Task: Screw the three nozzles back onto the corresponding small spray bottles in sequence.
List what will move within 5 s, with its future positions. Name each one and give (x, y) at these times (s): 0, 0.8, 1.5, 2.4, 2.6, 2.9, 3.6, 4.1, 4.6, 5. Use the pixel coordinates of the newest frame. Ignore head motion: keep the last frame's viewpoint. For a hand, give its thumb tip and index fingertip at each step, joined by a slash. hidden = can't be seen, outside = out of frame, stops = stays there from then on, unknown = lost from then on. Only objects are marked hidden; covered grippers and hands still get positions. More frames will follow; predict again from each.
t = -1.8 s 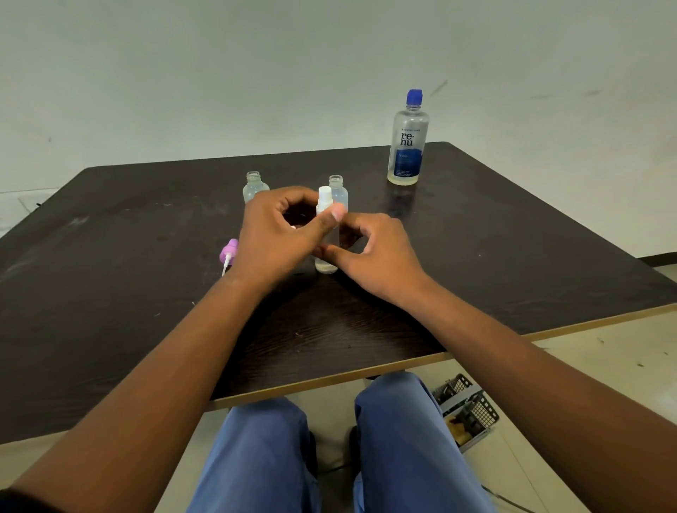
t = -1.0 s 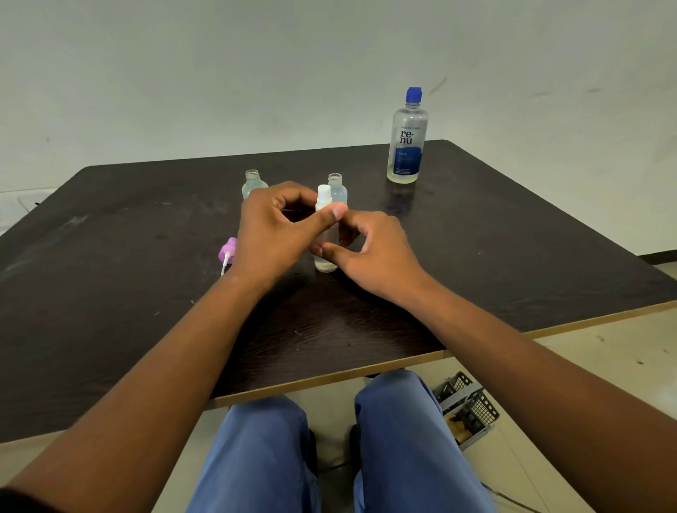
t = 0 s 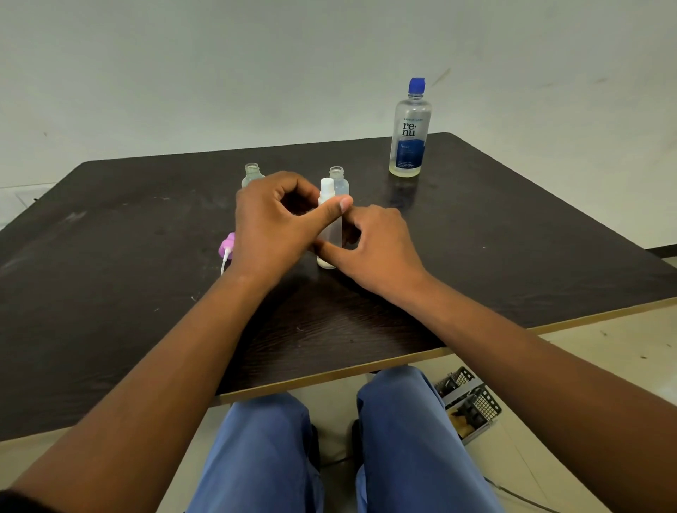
small spray bottle with white nozzle: (330, 228) (329, 228) (331, 228) (331, 228) (329, 229) (296, 206) (199, 205) stops
pink spray nozzle: hidden hidden hidden hidden hidden (284, 230) (284, 230) (284, 230) (292, 235) (307, 147)
left hand: (346, 194)/(320, 204) (347, 198)/(325, 206) (339, 199)/(337, 203) (336, 200)/(335, 198) (336, 207)/(332, 201) (297, 170)/(294, 182) (199, 165)/(194, 190) (197, 167)/(193, 175) (185, 157)/(176, 148) (229, 152)/(233, 130)
right hand: (310, 238)/(333, 235) (311, 239)/(335, 240) (311, 237)/(332, 240) (311, 239)/(334, 242) (310, 239)/(332, 235) (299, 251)/(320, 228) (302, 249)/(305, 231) (269, 217)/(268, 205) (286, 234)/(287, 230) (310, 141)/(318, 127)

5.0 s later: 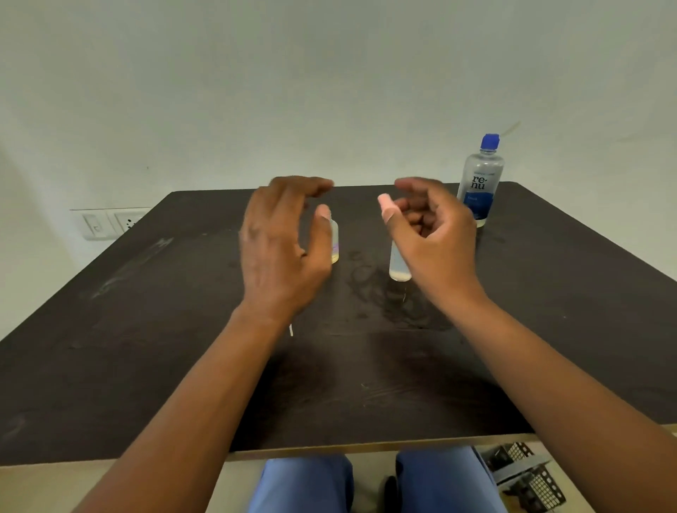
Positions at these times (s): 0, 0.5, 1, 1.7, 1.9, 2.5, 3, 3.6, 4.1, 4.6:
pink spray nozzle: (387, 205) (451, 162) (444, 161) (404, 210) (401, 215) (401, 218) (404, 216) (400, 217) stops
small bluish translucent bottle: (399, 260) (406, 248) (406, 248) (398, 247) stops
left hand: (316, 208)/(321, 187) (407, 236)/(393, 214) (412, 240)/(404, 231) (401, 238)/(396, 232) (402, 240)/(397, 229) (402, 241)/(398, 230) (404, 242)/(396, 231) (394, 245)/(394, 233) (398, 244)/(394, 233) (402, 244)/(392, 232)
right hand: (390, 199)/(398, 186) (454, 163)/(458, 148) (449, 168)/(456, 146) (402, 207)/(408, 197) (401, 216)/(405, 202) (400, 216)/(403, 207) (392, 217)/(405, 206) (400, 221)/(404, 208) (399, 219)/(403, 204) (398, 218)/(399, 202)

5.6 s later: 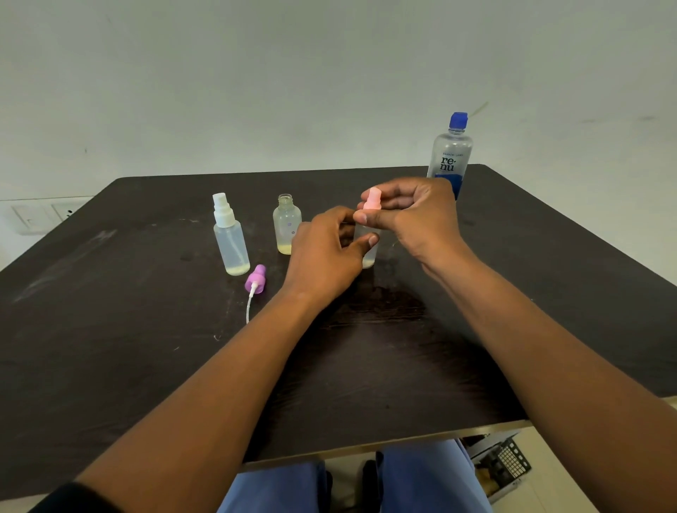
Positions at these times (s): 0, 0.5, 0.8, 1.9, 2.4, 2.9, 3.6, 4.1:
pink spray nozzle: (372, 202) (378, 197) (381, 195) hidden (386, 183) stops
small bluish translucent bottle: (367, 240) (379, 232) (385, 235) hidden hidden (382, 225) stops
purple spray nozzle: (256, 280) (256, 280) (258, 278) (342, 187) (361, 175) (359, 175) (379, 162) (342, 202)
small clear bottle with purple print: (287, 225) (287, 225) (287, 225) (287, 225) (287, 225) (295, 211) (337, 234) (342, 246)
left hand: (372, 232)/(362, 220) (351, 230)/(341, 211) (275, 267)/(255, 273) (330, 190)/(315, 166) (307, 199)/(276, 159) (300, 223)/(261, 180) (350, 236)/(314, 184) (351, 237)/(323, 188)
right hand: (356, 217)/(366, 196) (364, 205)/(367, 191) (374, 188)/(370, 188) (341, 201)/(348, 162) (351, 188)/(366, 158) (350, 185)/(367, 155) (381, 169)/(394, 147) (333, 213)/(345, 187)

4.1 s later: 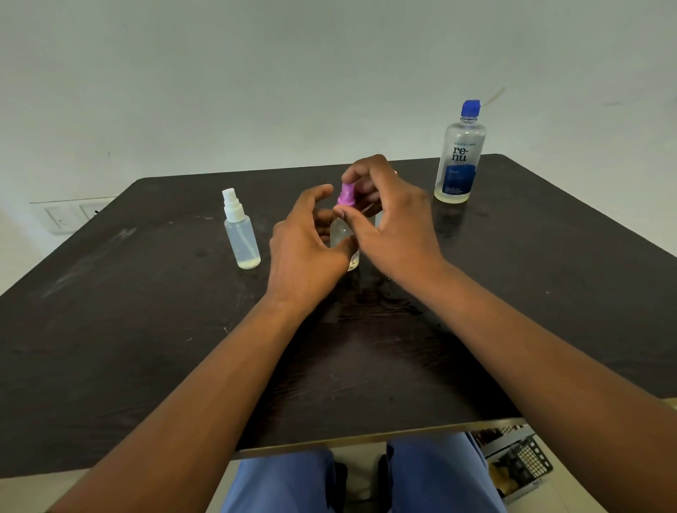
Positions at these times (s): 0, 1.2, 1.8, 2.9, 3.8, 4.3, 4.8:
left hand: (357, 231)/(329, 183) (349, 234)/(333, 194) (352, 237)/(332, 194) (354, 231)/(334, 193) (352, 238)/(335, 197) (346, 234)/(338, 199) (345, 241)/(330, 204)
right hand: (338, 208)/(350, 181) (339, 213)/(349, 195) (336, 212)/(349, 193) (338, 207)/(349, 195) (336, 211)/(353, 197) (340, 214)/(346, 193) (335, 217)/(344, 190)

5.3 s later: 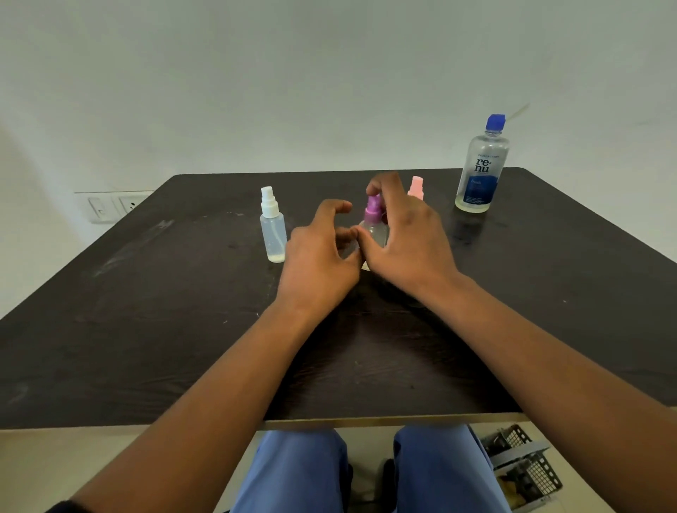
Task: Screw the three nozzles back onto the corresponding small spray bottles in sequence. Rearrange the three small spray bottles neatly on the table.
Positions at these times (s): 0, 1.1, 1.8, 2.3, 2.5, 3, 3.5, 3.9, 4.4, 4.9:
small spray bottle with white nozzle: (273, 230) (262, 205) (241, 169) (244, 169) stops
pink spray nozzle: (416, 188) (416, 188) (416, 188) (416, 188) (416, 188) (416, 188) (412, 190) (355, 156) (316, 147) (316, 147)
small bluish translucent bottle: (410, 222) (410, 222) (410, 222) (410, 222) (410, 222) (410, 222) (408, 224) (353, 189) (319, 173) (317, 172)
purple spray nozzle: (373, 207) (319, 174) (278, 151) stops
small clear bottle with purple print: (371, 238) (322, 207) (280, 174) (276, 172) (278, 178) stops
left hand: (361, 246)/(350, 207) (277, 209)/(261, 199) (249, 172)/(239, 166) (257, 183)/(243, 176) (268, 188)/(240, 168) (355, 271)/(351, 253) (357, 274)/(351, 253) (351, 257)/(334, 232) stops
right hand: (356, 230)/(371, 196) (307, 202)/(328, 189) (264, 167)/(290, 161) (265, 178)/(289, 161) (280, 180)/(292, 165) (392, 245)/(410, 256) (396, 221)/(415, 211) (343, 184)/(359, 180) (310, 171)/(326, 168) (308, 170)/(326, 166)

